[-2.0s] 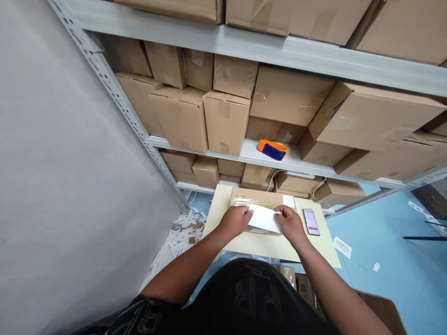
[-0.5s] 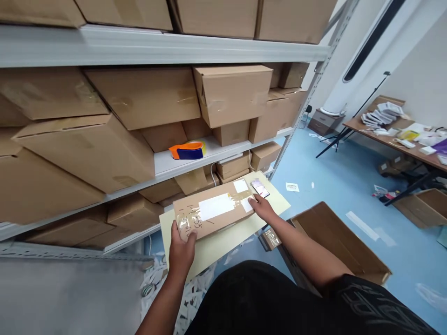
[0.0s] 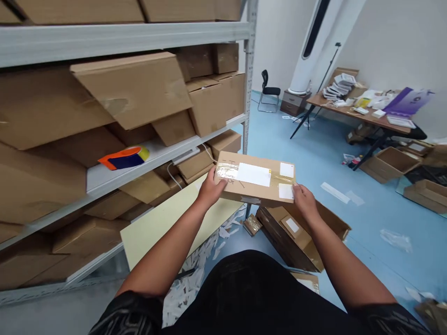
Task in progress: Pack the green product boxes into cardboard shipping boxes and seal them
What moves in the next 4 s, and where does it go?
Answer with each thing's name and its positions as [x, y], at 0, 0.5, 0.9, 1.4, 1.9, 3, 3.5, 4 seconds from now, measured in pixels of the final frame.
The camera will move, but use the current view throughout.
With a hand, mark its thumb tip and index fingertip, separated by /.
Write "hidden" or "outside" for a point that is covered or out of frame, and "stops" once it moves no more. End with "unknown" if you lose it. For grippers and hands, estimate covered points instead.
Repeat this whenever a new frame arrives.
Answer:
sealed flat cardboard shipping box: [255, 180] [305, 196] [281, 214] [281, 214] [281, 214] hidden hidden hidden
white shipping label: [254, 174] [316, 184] [280, 196] hidden hidden hidden hidden hidden
left hand: [225, 180]/[217, 166] [289, 176]/[286, 165] [269, 176]/[269, 173] [215, 204]/[217, 205] [207, 220]/[208, 221] outside outside unknown
right hand: [294, 184]/[289, 187] [352, 211]/[343, 214] [317, 209]/[320, 211] [245, 193]/[245, 193] [230, 178]/[225, 177] [188, 311]/[188, 306] outside outside

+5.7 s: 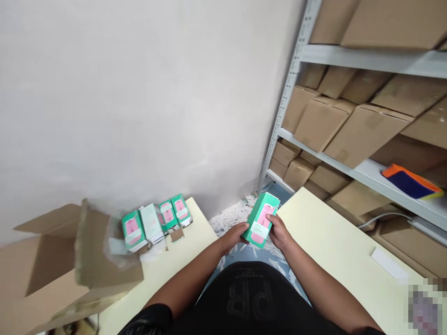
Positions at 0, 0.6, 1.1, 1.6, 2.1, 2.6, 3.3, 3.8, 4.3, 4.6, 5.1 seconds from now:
green product box: [261, 220] [318, 221] [319, 220] [322, 216] [322, 216] [317, 215] [322, 217] [325, 219] [328, 222] [328, 222] [329, 225]
pale blue bottle with metal lid: hidden hidden hidden [324, 216] [323, 215] [320, 214] [324, 216] [327, 217] [331, 220] [336, 220] [336, 223]
left hand: [247, 224]/[253, 228] [319, 223]/[319, 214] [318, 219]/[322, 215] [329, 207]/[330, 207] [316, 206]/[323, 204] [315, 222]/[326, 209] [316, 223]/[327, 212] [323, 228]/[334, 214] [327, 230]/[337, 215] [326, 232]/[336, 211] [327, 235]/[332, 219]
right hand: [266, 215]/[263, 210] [314, 225]/[321, 219] [315, 227]/[322, 218] [321, 227]/[329, 218] [327, 219]/[331, 214] [318, 219]/[324, 217] [321, 219]/[327, 219] [326, 223]/[332, 221] [329, 224]/[337, 223] [332, 223]/[337, 226] [333, 226]/[339, 229]

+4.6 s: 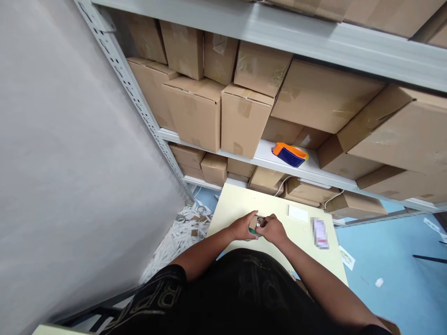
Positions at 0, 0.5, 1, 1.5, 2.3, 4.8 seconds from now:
green product box: [256, 225] [257, 227] [256, 230] [255, 228] [248, 224] [252, 257]
pale blue bottle with metal lid: [261, 221] [262, 223] [261, 227] [260, 226] [273, 209] [272, 231]
left hand: [257, 241]/[257, 211] [259, 241]/[257, 220] [257, 246]/[258, 221] [255, 240]/[253, 221] [249, 239]/[245, 208] [265, 251]/[263, 227]
right hand: [258, 228]/[263, 226] [260, 230]/[265, 228] [258, 233]/[262, 228] [259, 230]/[263, 226] [284, 207]/[294, 209] [277, 225]/[286, 211]

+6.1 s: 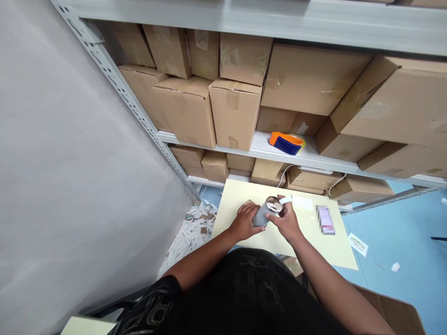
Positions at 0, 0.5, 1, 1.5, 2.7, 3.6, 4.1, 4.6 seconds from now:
green product box: [250, 215] [252, 215] [255, 222] [259, 222] [261, 224] [261, 224] [248, 209] [237, 187]
pale blue bottle with metal lid: [267, 211] [267, 208] [266, 214] [261, 221] hidden hidden hidden hidden
left hand: [265, 233]/[262, 210] [267, 225]/[262, 208] [262, 237]/[261, 209] [263, 234]/[258, 208] [254, 229]/[258, 221] [255, 234]/[257, 220] [247, 219]/[246, 204] [238, 195]/[235, 184]
right hand: [267, 213]/[277, 197] [265, 207]/[276, 192] [269, 220]/[272, 200] [264, 230]/[259, 215] [269, 230]/[266, 214] [267, 234]/[269, 217] [251, 222]/[250, 210] unknown

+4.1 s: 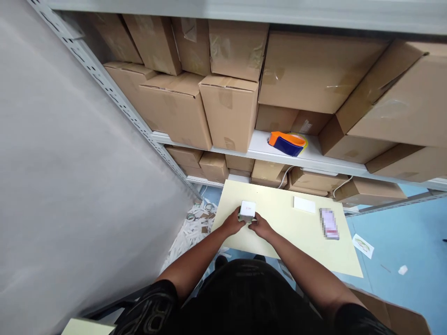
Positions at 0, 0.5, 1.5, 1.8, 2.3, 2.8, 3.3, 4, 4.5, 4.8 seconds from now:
green product box: [247, 212] [236, 189] stops
orange and blue tape dispenser: [287, 143] [287, 143] [289, 191] [283, 213] stops
left hand: [245, 223]/[244, 208] [236, 198]/[233, 186] [214, 243]/[217, 239] [223, 245]/[226, 240] [244, 271]/[244, 260] outside/[222, 323] outside unknown

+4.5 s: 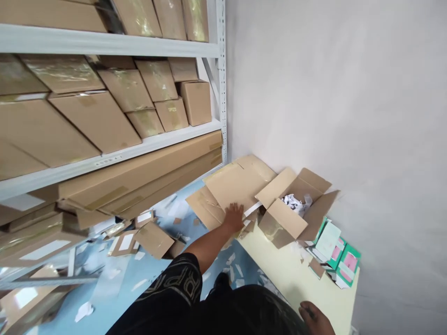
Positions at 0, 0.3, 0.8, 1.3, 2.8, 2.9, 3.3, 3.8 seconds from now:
flattened cardboard box: [239, 184] [232, 178] [249, 140] outside hidden hidden hidden hidden
left hand: [244, 224]/[243, 206] [233, 201]/[234, 197] [195, 182]/[207, 175] [267, 281]/[290, 287] unknown
right hand: [300, 305]/[300, 310] [274, 287]/[275, 293] [267, 268]/[268, 268] outside unknown

